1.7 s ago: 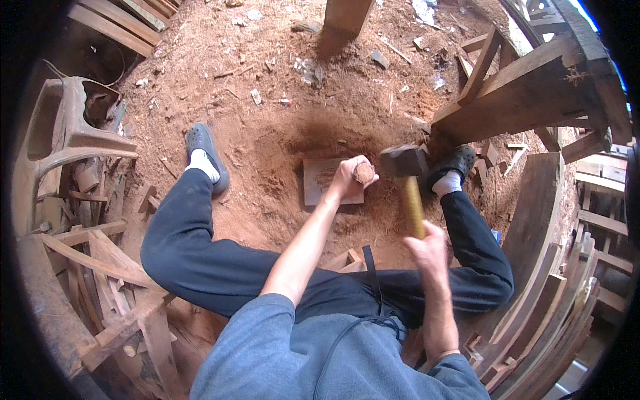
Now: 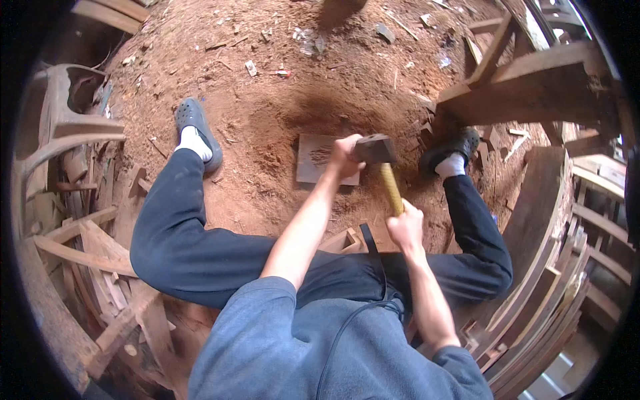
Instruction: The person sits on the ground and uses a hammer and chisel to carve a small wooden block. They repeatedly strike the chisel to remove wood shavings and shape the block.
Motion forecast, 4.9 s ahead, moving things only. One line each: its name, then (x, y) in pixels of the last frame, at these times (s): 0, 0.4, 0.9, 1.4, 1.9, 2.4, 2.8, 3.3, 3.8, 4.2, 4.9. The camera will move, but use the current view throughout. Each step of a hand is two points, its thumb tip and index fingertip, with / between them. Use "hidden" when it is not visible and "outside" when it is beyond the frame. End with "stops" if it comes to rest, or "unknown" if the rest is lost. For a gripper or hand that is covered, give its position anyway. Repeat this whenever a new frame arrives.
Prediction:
hammer with yellow handle: (385, 174) (542, 277) (430, 171) (436, 176) (428, 178) (427, 178) (427, 179) (425, 178) (425, 180) (423, 182) (418, 181)
chisel with wooden handle: (351, 155) (357, 149) (348, 151) (354, 163) (354, 173) (350, 189) (353, 186) (367, 181) (372, 173) (328, 154) (296, 141)
left hand: (369, 147)/(365, 144) (369, 152)/(364, 144) (368, 162)/(359, 146) (371, 161)/(363, 159) (369, 166)/(362, 166) (363, 179)/(360, 179) (366, 176)/(362, 176) (378, 173)/(375, 170) (382, 168)/(376, 165) (350, 156)/(342, 151) (304, 136)/(295, 135)
right hand: (416, 201)/(418, 196) (473, 215)/(475, 224) (412, 215)/(415, 212) (412, 216)/(419, 217) (409, 217)/(415, 216) (409, 216)/(415, 216) (408, 218)/(414, 218) (407, 217)/(413, 217) (408, 217)/(412, 218) (405, 219)/(409, 219) (404, 216)/(407, 217)

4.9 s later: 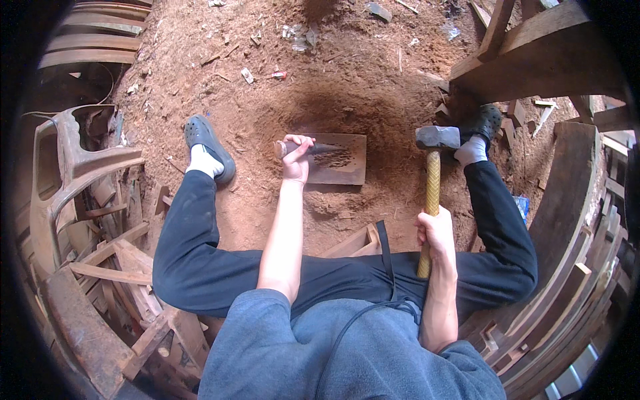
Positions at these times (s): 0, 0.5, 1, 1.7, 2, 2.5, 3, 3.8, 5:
hammer with yellow handle: (433, 177) (433, 180) (431, 181) (431, 182) (429, 181) (408, 176) (386, 186) (379, 193) (384, 181)
chisel with wooden handle: (299, 149) (332, 144) (325, 148) (337, 155) (338, 156) (353, 156) (352, 159) (348, 161) (353, 158)
left hand: (307, 143)/(298, 142) (358, 143)/(347, 140) (354, 150)/(342, 147) (363, 160)/(352, 155) (364, 162)/(353, 155) (376, 167)/(364, 151) (372, 166)/(368, 145) (369, 169)/(366, 148) (372, 159)/(365, 148)
right hand: (419, 217)/(423, 218) (418, 221)/(422, 221) (415, 222)/(420, 223) (414, 223)/(420, 223) (413, 223)/(419, 223) (405, 234)/(410, 224) (390, 236)/(399, 227) (378, 236)/(388, 233) (384, 232)/(396, 229)

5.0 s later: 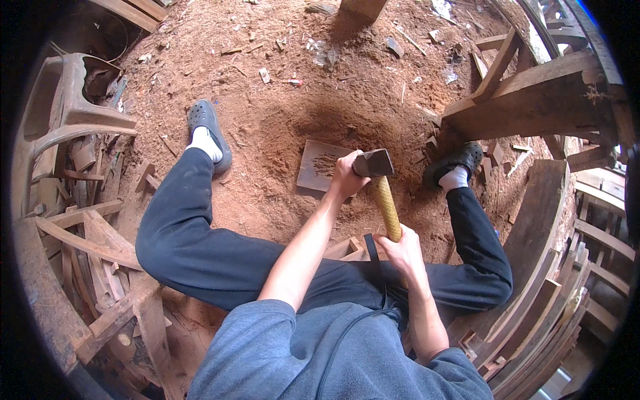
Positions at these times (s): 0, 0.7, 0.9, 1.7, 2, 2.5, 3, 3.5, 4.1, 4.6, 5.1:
hammer with yellow handle: (382, 190) (380, 190) (380, 191) (447, 181) (564, 291) (531, 176) (423, 168) (386, 177) (376, 190) (434, 185) (436, 201)
right hand: (378, 236)/(387, 236) (374, 238)/(390, 240) (375, 238)/(387, 238) (418, 238)/(427, 236) (511, 253)/(522, 261) (459, 231)/(468, 232) (421, 227)/(423, 221) (397, 216)/(396, 209) (386, 228)/(388, 224) (409, 243)/(416, 240) (414, 243)/(420, 243)

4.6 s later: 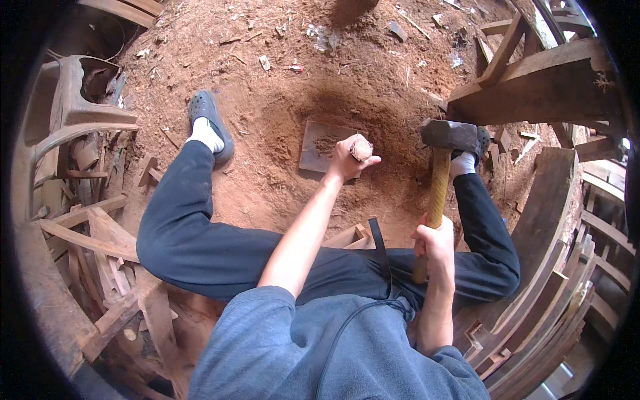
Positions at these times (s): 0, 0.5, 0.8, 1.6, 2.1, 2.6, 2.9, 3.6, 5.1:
hammer with yellow handle: (441, 171) (443, 187) (444, 191) (433, 189) (433, 190) (432, 191) (432, 191) (430, 190) (425, 190)
chisel with wooden handle: (358, 151) (351, 148) (328, 142) (327, 143) (325, 146) (297, 139) (288, 138) (296, 138) (300, 138)
left hand: (381, 160)/(365, 148) (369, 157)/(359, 149) (347, 150)/(338, 142) (353, 152)/(344, 147) (350, 153)/(340, 146) (321, 141)/(310, 135) (312, 135)/(300, 130) (320, 139)/(309, 133) (322, 139)/(312, 134)

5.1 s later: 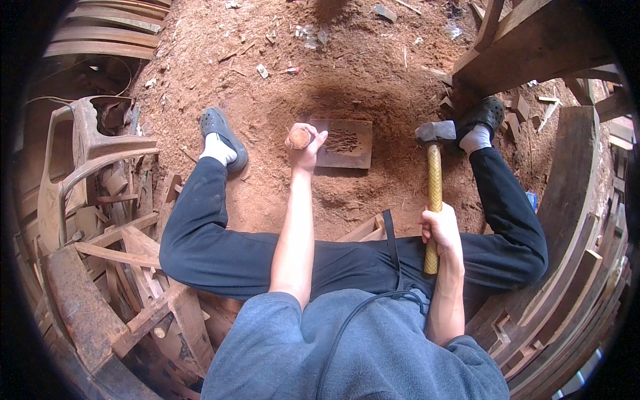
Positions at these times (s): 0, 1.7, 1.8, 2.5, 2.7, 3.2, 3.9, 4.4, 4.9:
hammer with yellow handle: (434, 171) (432, 176) (432, 176) (430, 172) (428, 170) (363, 152) (357, 160) (344, 162) (343, 157)
chisel with wooden handle: (301, 137) (301, 137) (300, 137) (306, 133) (317, 131) (327, 137) (330, 142) (319, 142) (316, 139)
left hand: (323, 134)/(311, 132) (325, 130)/(312, 130) (325, 130)/(312, 129) (328, 125)/(317, 125) (338, 126)/(327, 126) (345, 135)/(332, 124) (356, 136)/(343, 133) (349, 134)/(337, 132) (347, 129)/(335, 129)
right hand: (421, 218)/(428, 215) (421, 221)/(425, 220) (421, 221)/(425, 220) (420, 219)/(425, 216) (418, 220)/(423, 218) (376, 208)/(377, 197) (372, 211)/(381, 204) (361, 209)/(369, 195) (360, 201)/(366, 191)

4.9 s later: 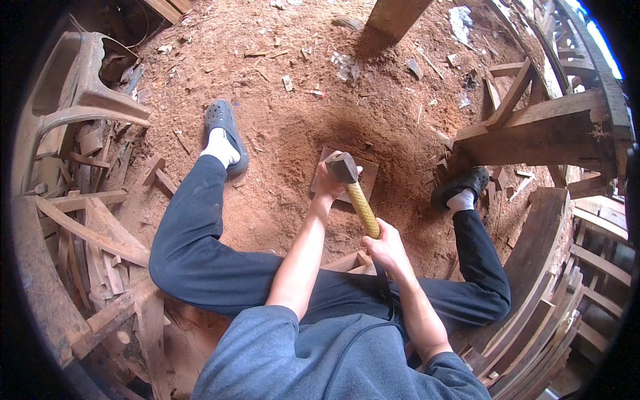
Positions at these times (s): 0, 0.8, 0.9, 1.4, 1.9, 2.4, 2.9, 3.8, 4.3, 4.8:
hammer with yellow handle: (356, 194) (366, 188) (374, 188) (552, 275) (558, 213) (465, 178) (393, 188) (436, 200) (438, 227) (429, 228)
chisel with wooden handle: (331, 169) (341, 165) (344, 165) (352, 166) (357, 172) (359, 174) (350, 168) (358, 175) (375, 192) (350, 170)
left hand: (364, 169)/(351, 165) (370, 173)/(357, 165) (364, 169)/(357, 160) (362, 166)/(357, 161) (364, 168)/(358, 166) (365, 173)/(359, 171) (362, 168)/(358, 165) (364, 176)/(363, 171) (375, 194)/(378, 186) (362, 172)/(356, 167)
right hand: (365, 237)/(369, 229) (368, 233)/(373, 229) (373, 236)/(377, 234) (467, 241)/(479, 246) (466, 237)/(477, 239) (433, 236)/(434, 237) (400, 228)/(398, 220) (413, 251)/(421, 250) (416, 260)/(424, 258) (409, 256)/(415, 253)

